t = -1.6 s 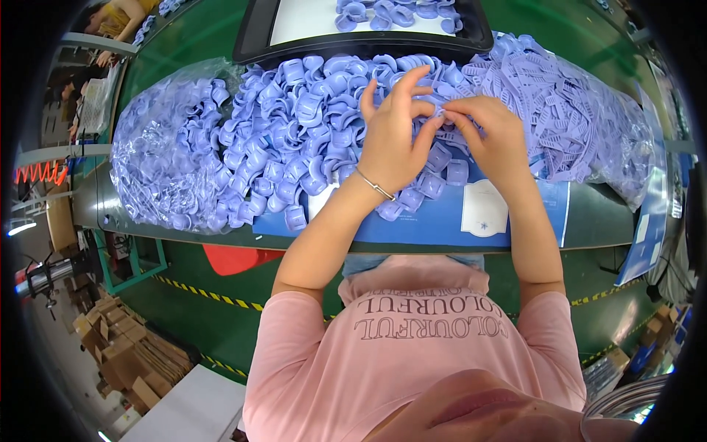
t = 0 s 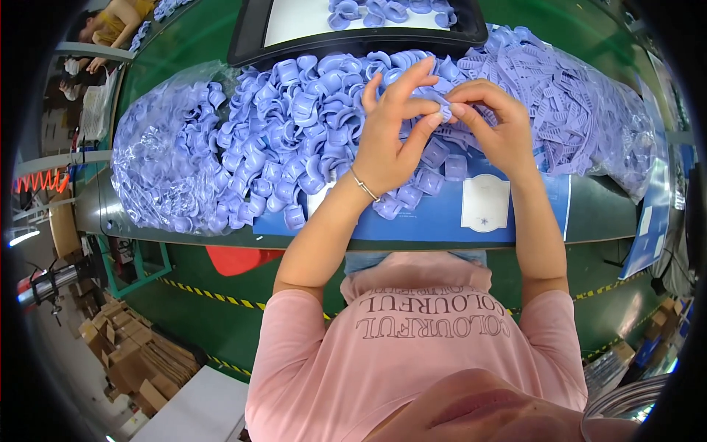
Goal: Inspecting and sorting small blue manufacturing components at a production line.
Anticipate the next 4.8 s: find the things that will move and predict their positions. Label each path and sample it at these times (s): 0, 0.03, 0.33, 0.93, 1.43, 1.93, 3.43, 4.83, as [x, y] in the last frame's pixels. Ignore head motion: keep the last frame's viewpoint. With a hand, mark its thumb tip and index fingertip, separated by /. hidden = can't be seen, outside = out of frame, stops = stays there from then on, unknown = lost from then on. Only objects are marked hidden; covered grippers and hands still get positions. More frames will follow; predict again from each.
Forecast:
blue plastic shell with strap: [443, 110] [445, 111] [431, 108] [462, 120] hidden hidden hidden hidden
curved blue plastic shell: hidden hidden hidden hidden hidden [433, 107] [422, 98] [424, 106]
slotted lavender strap: hidden hidden hidden hidden hidden [461, 87] [435, 115] [438, 110]
left hand: [439, 121]/[441, 77] [440, 122]/[443, 81] [429, 108]/[436, 95] [407, 96]/[387, 52] [435, 147]/[433, 137] [426, 116]/[419, 104] [422, 109]/[419, 93] [420, 100]/[419, 94]
right hand: [457, 108]/[454, 102] [457, 108]/[454, 102] [432, 144]/[433, 87] [456, 142]/[470, 109] [472, 89]/[475, 75] [451, 95]/[449, 83] [437, 105]/[437, 96] [444, 104]/[447, 94]

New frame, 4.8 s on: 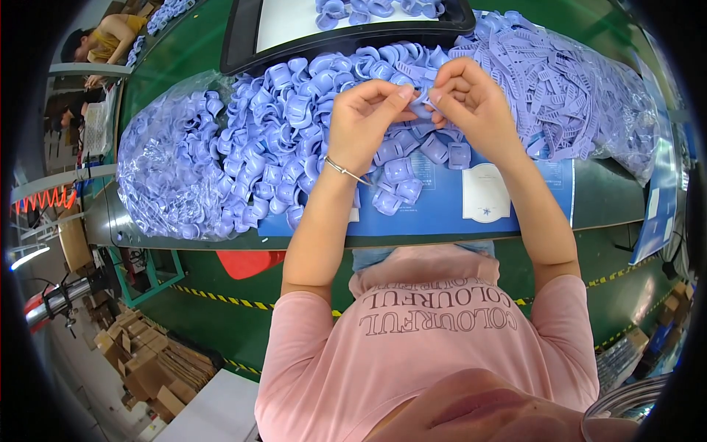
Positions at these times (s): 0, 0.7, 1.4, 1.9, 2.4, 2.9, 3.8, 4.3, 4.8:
curved blue plastic shell: [414, 98] [422, 91] [417, 89] [426, 95] [447, 114] [420, 91] [415, 89] [436, 109] [428, 102]
slotted lavender strap: [429, 102] hidden hidden [434, 88] [452, 87] [424, 78] [422, 80] [447, 81] [440, 86]
left hand: [409, 93]/[409, 87] [421, 102]/[415, 97] [433, 111]/[403, 59] [430, 119]/[424, 77] [439, 122]/[440, 100] [423, 104]/[419, 82] [418, 102]/[419, 75] [433, 116]/[439, 89] [415, 107]/[424, 89]
right hand: [434, 95]/[436, 85] [428, 101]/[422, 83] [438, 106]/[435, 97] [440, 103]/[436, 96] [456, 74]/[456, 69] [435, 94]/[435, 82] [434, 98]/[432, 87] [455, 86]/[449, 76] [442, 88]/[440, 79]

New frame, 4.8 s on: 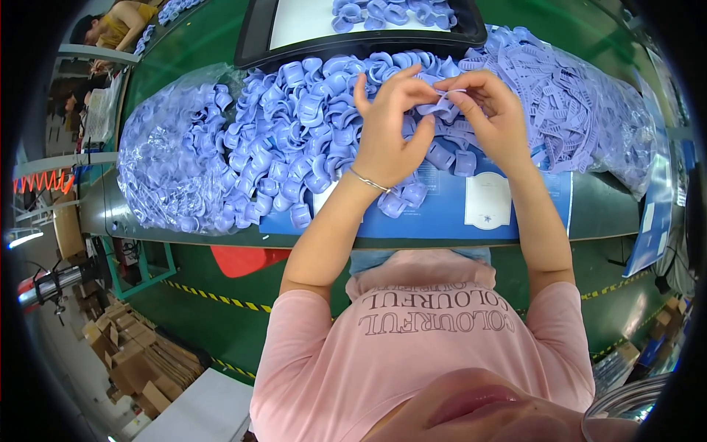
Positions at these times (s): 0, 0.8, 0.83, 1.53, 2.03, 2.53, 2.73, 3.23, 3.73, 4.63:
curved blue plastic shell: [439, 109] [439, 106] [439, 106] [440, 108] [444, 107] [427, 88] [443, 86] hidden hidden hidden
slotted lavender strap: [451, 95] [443, 103] [443, 102] [444, 108] [449, 112] [431, 94] [448, 91] hidden hidden hidden
curved blue plastic shell: [440, 157] [440, 157] [440, 157] [440, 157] [440, 157] [440, 157] [440, 157] [440, 142] [428, 137] [410, 106]
left hand: [426, 114]/[436, 97] [433, 119]/[422, 70] [433, 119]/[423, 70] [433, 114]/[436, 75] [440, 124]/[453, 93] [414, 94]/[396, 55] [409, 89]/[394, 49] [439, 154]/[442, 134] [431, 151]/[434, 129] [427, 110]/[418, 95]
right hand: [452, 97]/[451, 88] [450, 101]/[453, 95] [451, 100]/[454, 95] [453, 103]/[451, 98] [452, 103]/[442, 98] [434, 113]/[432, 73] [444, 104]/[450, 71] [461, 83]/[458, 63] [477, 98]/[475, 83] [482, 102]/[490, 88]

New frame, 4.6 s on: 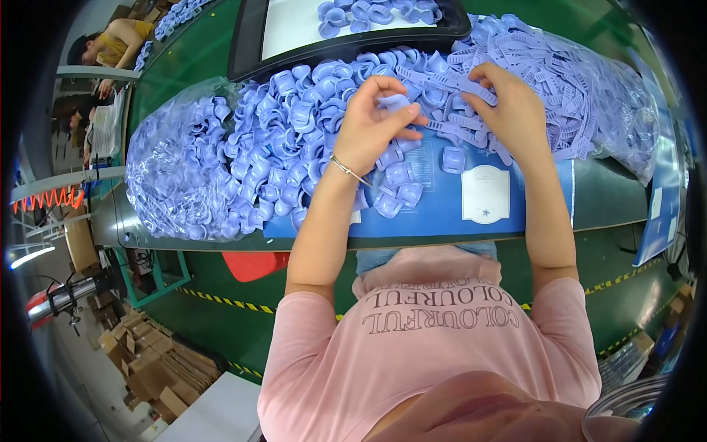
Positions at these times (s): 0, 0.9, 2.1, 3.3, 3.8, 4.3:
curved blue plastic shell: [395, 105] [417, 113] [424, 106] hidden [423, 111] [444, 113]
slotted lavender strap: [477, 91] [490, 89] [435, 108] hidden hidden [452, 91]
left hand: [414, 107]/[405, 93] [420, 110]/[414, 90] [423, 117]/[417, 103] [429, 115]/[424, 111] [438, 119]/[431, 102] [435, 122]/[439, 98]
right hand: [471, 94]/[478, 79] [488, 71]/[477, 53] [438, 102]/[432, 118] [437, 104]/[437, 87] [438, 118]/[440, 108] [461, 83]/[465, 80]

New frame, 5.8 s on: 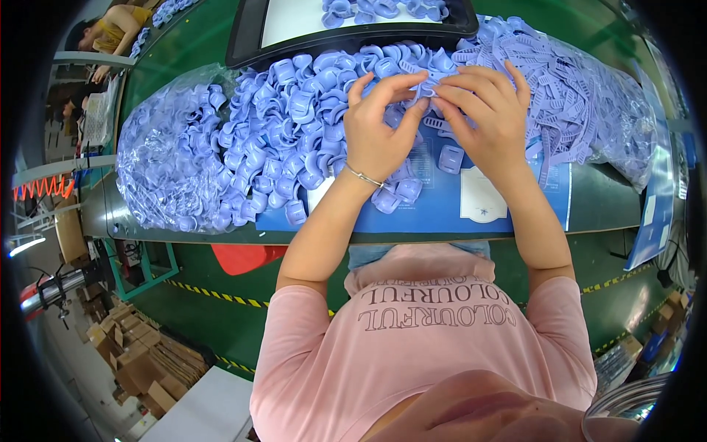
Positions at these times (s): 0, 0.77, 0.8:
curved blue plastic shell: [426, 88] [434, 102] [435, 104]
slotted lavender strap: [435, 80] [440, 95] [441, 96]

